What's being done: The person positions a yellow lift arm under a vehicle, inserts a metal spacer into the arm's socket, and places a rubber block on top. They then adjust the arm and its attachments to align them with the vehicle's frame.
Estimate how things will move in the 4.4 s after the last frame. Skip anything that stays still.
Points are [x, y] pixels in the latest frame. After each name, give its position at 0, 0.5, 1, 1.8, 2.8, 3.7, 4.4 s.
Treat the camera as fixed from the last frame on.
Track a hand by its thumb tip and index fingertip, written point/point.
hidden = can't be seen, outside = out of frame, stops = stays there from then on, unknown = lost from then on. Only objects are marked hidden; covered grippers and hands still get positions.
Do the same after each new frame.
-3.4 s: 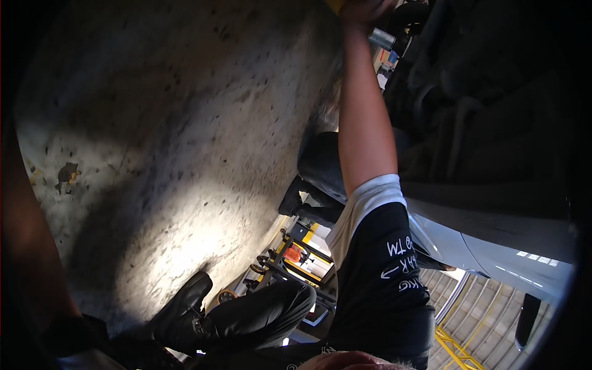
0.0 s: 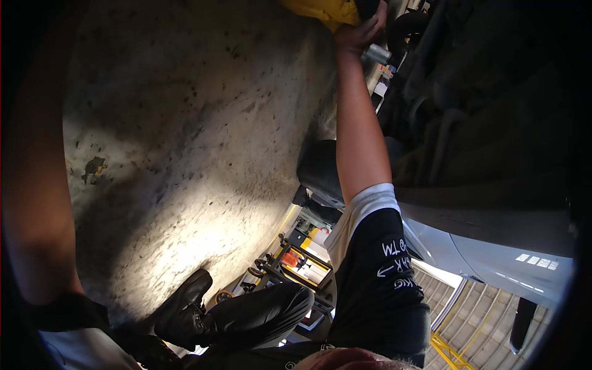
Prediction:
yellow lift arm: hidden hidden hidden [101, 71] [236, 207] [185, 164] [234, 250]
dark rubber lift pad: hidden hidden hidden [345, 169] [332, 176] [324, 177] [315, 207]

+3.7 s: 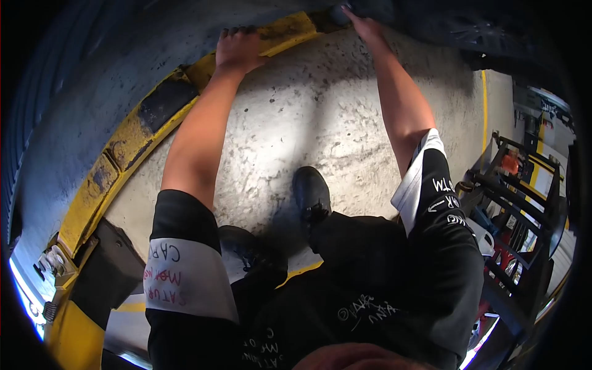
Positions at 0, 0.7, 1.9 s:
yellow lift arm: [159, 113] [178, 126] [181, 137]
dark rubber lift pad: [372, 9] [399, 44] [388, 69]
left hand: [263, 58]/[251, 33] [293, 91]/[277, 65] [318, 96]/[318, 82]
right hand: [347, 11]/[362, 8] [369, 56]/[378, 50] [351, 77]/[367, 70]

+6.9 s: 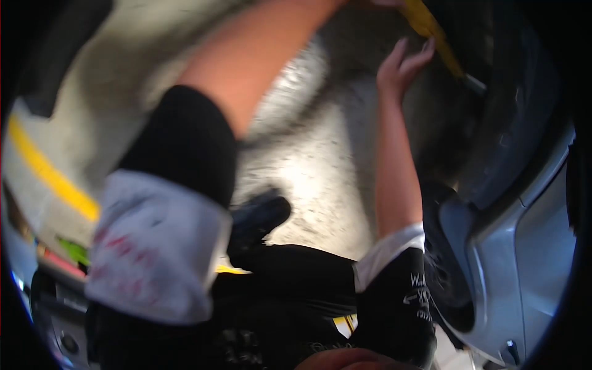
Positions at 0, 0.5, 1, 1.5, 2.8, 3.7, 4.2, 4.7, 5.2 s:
yellow lift arm: [419, 18] outside stops
left hand: [403, 5]/outside [229, 135]/[242, 86] [141, 362]/[155, 338] outside outside unknown
right hand: [399, 41]/[431, 41] [316, 263]/[304, 249] [348, 308]/[339, 297] [339, 317]/[335, 294] outside unknown

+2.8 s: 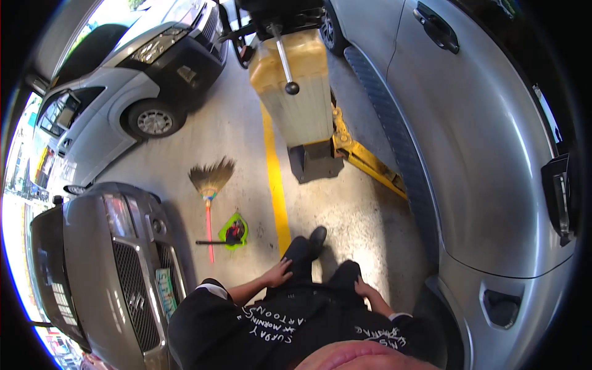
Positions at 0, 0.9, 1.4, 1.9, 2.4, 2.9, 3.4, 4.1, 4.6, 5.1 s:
yellow lift arm: hidden [312, 79] [312, 79] [312, 79] [312, 79] [312, 79] [312, 79] [320, 100] [324, 105] [324, 104]
dark rubber lift pad: hidden [302, 56] [302, 56] [302, 56] [302, 56] [302, 56] [302, 56] [303, 62] [308, 68] [310, 66]
left hand: [292, 275]/[290, 260] [197, 239]/[204, 238] [183, 149]/[189, 150] [183, 125]/[184, 133] [201, 75]/[199, 80] [258, 25]/[259, 28] [293, 40]/[290, 43] [304, 56]/[307, 60] [308, 61]/[310, 65] [310, 60]/[313, 65]
right hand: [352, 282]/[359, 277] [249, 194]/[257, 195] [257, 171]/[262, 179] [239, 78]/[241, 83] [257, 88]/[259, 95] [260, 71]/[258, 75] [314, 53]/[316, 55] [325, 78]/[330, 78] [318, 82]/[322, 81] [320, 82]/[324, 82]

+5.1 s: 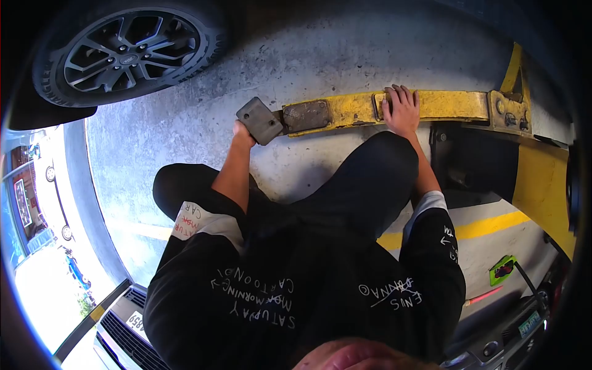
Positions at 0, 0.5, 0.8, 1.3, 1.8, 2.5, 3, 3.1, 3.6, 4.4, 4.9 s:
yellow lift arm: [375, 107] [374, 88] [376, 65] [384, 66] [379, 69] [377, 71] [377, 62] [378, 56] [389, 53] [388, 49] [383, 49]
dark rubber lift pad: [259, 120] [256, 81] [261, 46] [264, 40] [260, 48] [261, 46] [272, 25] [274, 16] [278, 8] [272, 2] [273, 4]
left hand: [241, 118]/[256, 112] [232, 78]/[250, 75] [232, 51]/[240, 61] [259, 58]/[243, 51] [263, 54]/[238, 66] [271, 65]/[249, 45] [283, 41]/[284, 27] [282, 32]/[283, 19] [288, 17]/outside [281, 16]/[268, 4] [279, 21]/outside
right hand: [386, 100]/[389, 88] [384, 75]/[388, 67] [385, 54]/[392, 47] [380, 55]/[393, 46] [380, 59]/[393, 49] [384, 57]/[398, 52] [387, 45]/[397, 41] [388, 40]/[399, 37] [402, 96]/[404, 86] [459, 177]/[470, 171] [459, 177]/[471, 171]

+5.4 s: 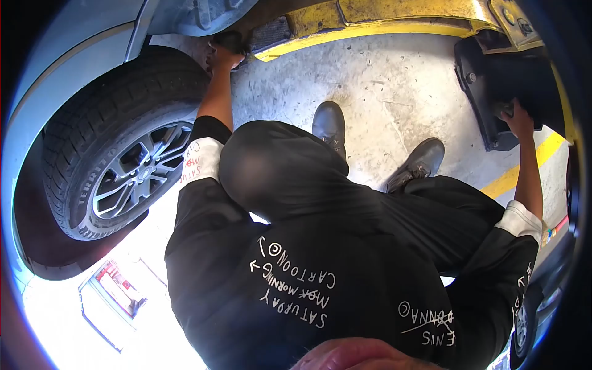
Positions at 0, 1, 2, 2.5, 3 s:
left hand: [241, 52]/[208, 42] [225, 31]/[207, 41] [212, 36]/[207, 47] [217, 35]/[204, 45] [224, 28]/[203, 35]

